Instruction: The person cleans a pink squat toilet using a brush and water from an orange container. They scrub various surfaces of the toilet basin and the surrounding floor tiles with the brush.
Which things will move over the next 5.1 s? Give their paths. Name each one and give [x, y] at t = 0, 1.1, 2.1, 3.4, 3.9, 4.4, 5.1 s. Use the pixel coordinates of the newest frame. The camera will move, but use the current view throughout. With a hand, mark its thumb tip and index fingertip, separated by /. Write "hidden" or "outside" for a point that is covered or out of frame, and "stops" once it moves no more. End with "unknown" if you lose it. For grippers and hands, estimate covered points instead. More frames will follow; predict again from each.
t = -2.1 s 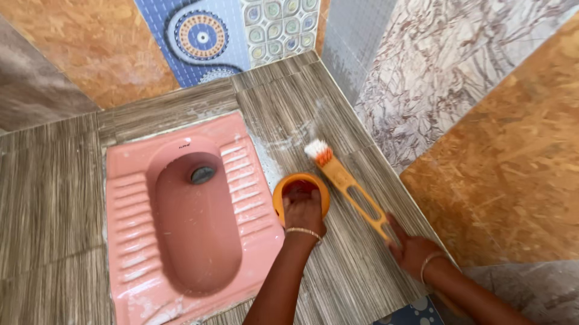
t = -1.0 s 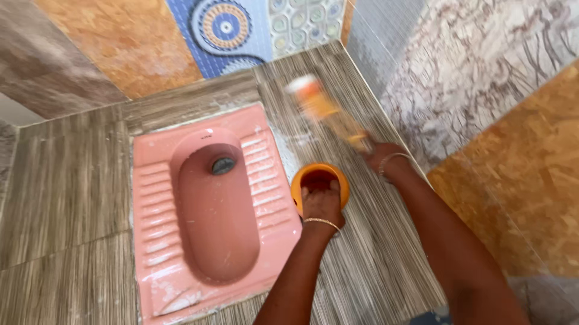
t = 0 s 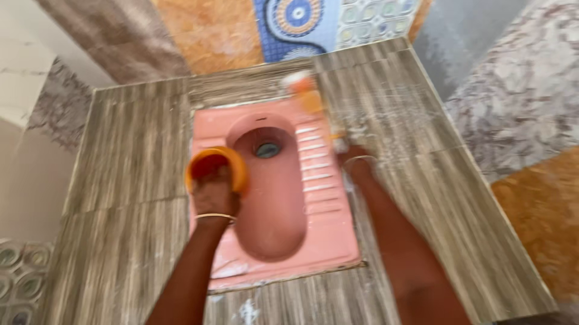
orange long-handled toilet brush: [337, 140] [320, 179] [246, 172] [241, 230] [256, 212] [254, 182] [255, 172]
round orange water pot: [217, 173] [156, 205] [155, 205] [162, 207] [170, 230] stops
left hand: [237, 193]/[226, 169] [176, 213]/[167, 199] [177, 216]/[166, 200] [180, 218]/[171, 202] [192, 249]/[179, 224] [194, 253]/[180, 235] [187, 251]/[180, 230]
right hand: [327, 151]/[344, 149] [318, 171]/[332, 152] [250, 191]/[262, 177] [256, 265]/[265, 236] [256, 224]/[257, 230] [255, 181]/[253, 183] [256, 171]/[255, 171]

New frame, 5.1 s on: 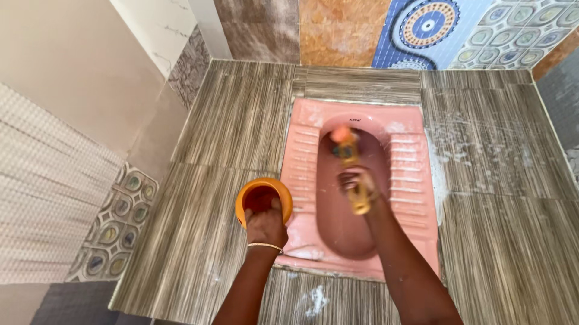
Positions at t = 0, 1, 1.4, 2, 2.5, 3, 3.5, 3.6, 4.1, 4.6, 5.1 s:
orange long-handled toilet brush: [351, 169] [335, 179] [341, 173] [369, 190] [338, 226] [338, 248] [340, 238] [343, 216] [379, 199] [382, 191] [352, 184]
left hand: [278, 225]/[275, 205] [280, 225]/[276, 203] [281, 225]/[275, 201] [280, 224]/[278, 204] [279, 223]/[278, 204] [278, 220]/[278, 202] [279, 218]/[278, 201] [278, 218]/[277, 201] [282, 216]/[280, 195] stops
right hand: [352, 168]/[350, 168] [337, 180]/[337, 180] [338, 175]/[342, 175] [370, 194]/[365, 195] [327, 241]/[327, 240] [330, 261]/[332, 266] [335, 257]/[340, 259] [339, 234]/[344, 235] [368, 205]/[370, 205] [367, 199]/[372, 196] [353, 206]/[363, 190]

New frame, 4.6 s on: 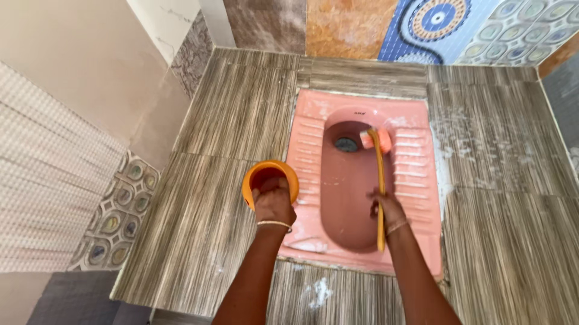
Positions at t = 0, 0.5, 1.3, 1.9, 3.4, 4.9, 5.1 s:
orange long-handled toilet brush: [381, 185] [352, 178] [369, 200] [347, 167] [365, 176] [354, 150] [323, 165]
right hand: [366, 193]/[371, 190] [352, 199]/[363, 184] [367, 224]/[371, 210] [339, 188]/[345, 189] [348, 188]/[353, 191] [346, 168]/[350, 172] [322, 185]/[334, 184]

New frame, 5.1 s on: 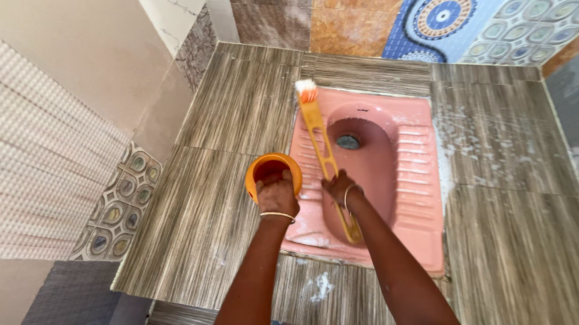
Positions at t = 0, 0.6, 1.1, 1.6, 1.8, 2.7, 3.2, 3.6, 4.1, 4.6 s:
orange long-handled toilet brush: [327, 161] [319, 203] [311, 221] [324, 188] [327, 221] [326, 196] [321, 206] [332, 165] [331, 176] [348, 224]
round orange water pot: [274, 179] [264, 186] stops
left hand: [288, 196]/[286, 179] [320, 236]/[312, 236] [317, 264]/[330, 261] [327, 227]/[340, 232] [332, 274]/[346, 273] [331, 244]/[341, 240] [331, 254]/[346, 257] [335, 206]/[345, 207] [335, 219]/[349, 217] [356, 270]/[374, 271]
right hand: [325, 181]/[337, 180] [319, 214]/[327, 220] [300, 215]/[323, 189] [310, 176]/[336, 157] [315, 215]/[340, 193] [313, 190]/[337, 169] [312, 203]/[334, 181] [318, 157]/[342, 142] [316, 168]/[341, 147] [338, 215]/[360, 190]

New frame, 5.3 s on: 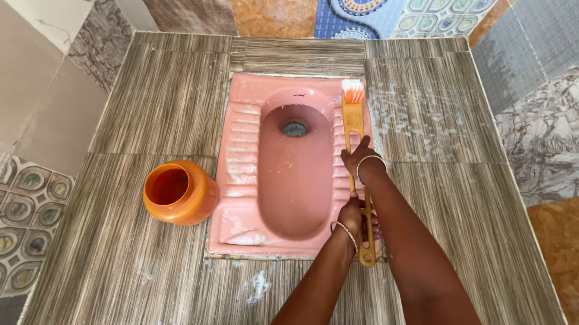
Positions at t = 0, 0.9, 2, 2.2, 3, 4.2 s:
orange long-handled toilet brush: [358, 167] [363, 196] [370, 165] [377, 150] [348, 121] [342, 122]
round orange water pot: [180, 192] [180, 192] [180, 192] [179, 187] [177, 172] [179, 169]
left hand: [354, 198]/[370, 211] [363, 231]/[369, 235] [296, 197]/[288, 192] [209, 202]/[179, 192] [209, 186]/[192, 182] [208, 182]/[195, 178]
right hand: [343, 155]/[370, 141] [346, 173]/[373, 159] [353, 150]/[386, 132] [366, 154]/[389, 142] [302, 132]/[315, 119] [338, 121]/[353, 108]

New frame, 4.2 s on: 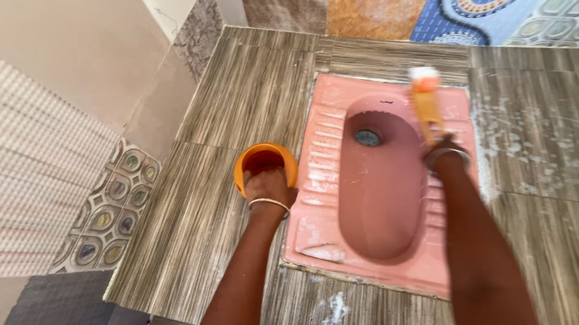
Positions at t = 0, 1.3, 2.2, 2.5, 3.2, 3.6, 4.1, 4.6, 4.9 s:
orange long-handled toilet brush: [437, 143] [350, 188] [341, 230] [339, 199] [327, 240] [340, 207] [331, 224] [324, 214] [322, 256]
round orange water pot: [266, 171] [263, 175] [247, 214] [248, 214] [246, 218] [247, 217] [246, 218] [250, 226] [261, 248]
left hand: [294, 190]/[281, 183] [294, 194]/[281, 186] [280, 228]/[266, 222] [279, 228]/[266, 224] [278, 227]/[266, 225] [278, 231]/[267, 227] [282, 230]/[268, 228] [284, 235]/[271, 230] [297, 260]/[283, 252]
right hand: [434, 141]/[454, 128] [352, 203]/[362, 182] [345, 245]/[353, 223] [338, 222]/[348, 205] [332, 249]/[344, 227] [339, 221]/[351, 205] [332, 240]/[349, 215] [328, 232]/[341, 213] [332, 279]/[342, 252]

